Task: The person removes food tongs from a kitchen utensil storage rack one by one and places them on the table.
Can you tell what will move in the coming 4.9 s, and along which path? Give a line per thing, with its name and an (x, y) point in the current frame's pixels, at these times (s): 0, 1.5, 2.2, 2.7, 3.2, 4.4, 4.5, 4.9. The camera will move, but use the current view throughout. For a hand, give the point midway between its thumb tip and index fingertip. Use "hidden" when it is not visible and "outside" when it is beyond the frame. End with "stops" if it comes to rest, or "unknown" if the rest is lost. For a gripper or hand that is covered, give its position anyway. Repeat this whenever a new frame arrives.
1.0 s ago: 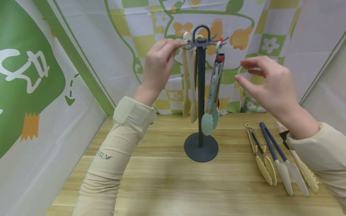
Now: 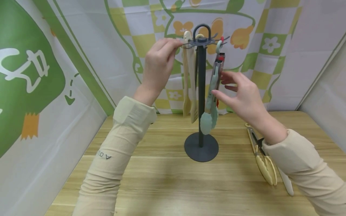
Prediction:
mint green tongs: (212, 93) (213, 93) (214, 93) (218, 91) (225, 93) (244, 101) (245, 101) (252, 103)
right hand: (211, 84) (204, 105) (206, 105) (209, 104) (215, 106) (235, 111) (236, 111) (243, 111)

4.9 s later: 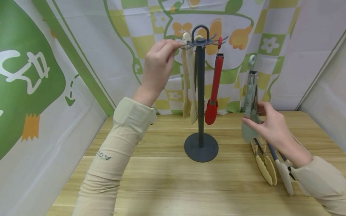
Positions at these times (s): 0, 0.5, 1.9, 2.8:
mint green tongs: (251, 103) (257, 104) (281, 105) (298, 108)
right hand: (243, 112) (250, 112) (274, 113) (294, 114)

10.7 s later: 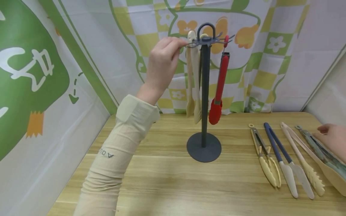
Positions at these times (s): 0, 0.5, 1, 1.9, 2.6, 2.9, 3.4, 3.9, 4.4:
right hand: (309, 130) (298, 118) (285, 108) (264, 88) (250, 71) (249, 66) (243, 52) (234, 43) (223, 42)

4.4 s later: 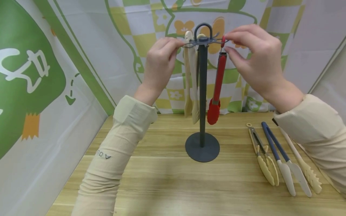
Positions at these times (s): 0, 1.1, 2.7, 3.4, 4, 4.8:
left hand: (177, 46) (177, 46) (178, 76) (183, 91) (188, 95) (188, 97)

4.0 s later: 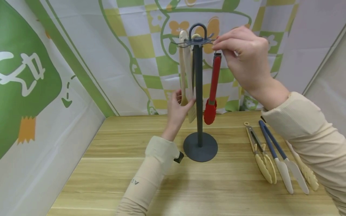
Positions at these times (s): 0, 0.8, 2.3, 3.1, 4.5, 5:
cream plastic tongs: (187, 79) (186, 80) (183, 83) (182, 84) (174, 84) (169, 91)
left hand: (184, 95) (185, 97) (182, 102) (180, 103) (173, 100) (168, 105)

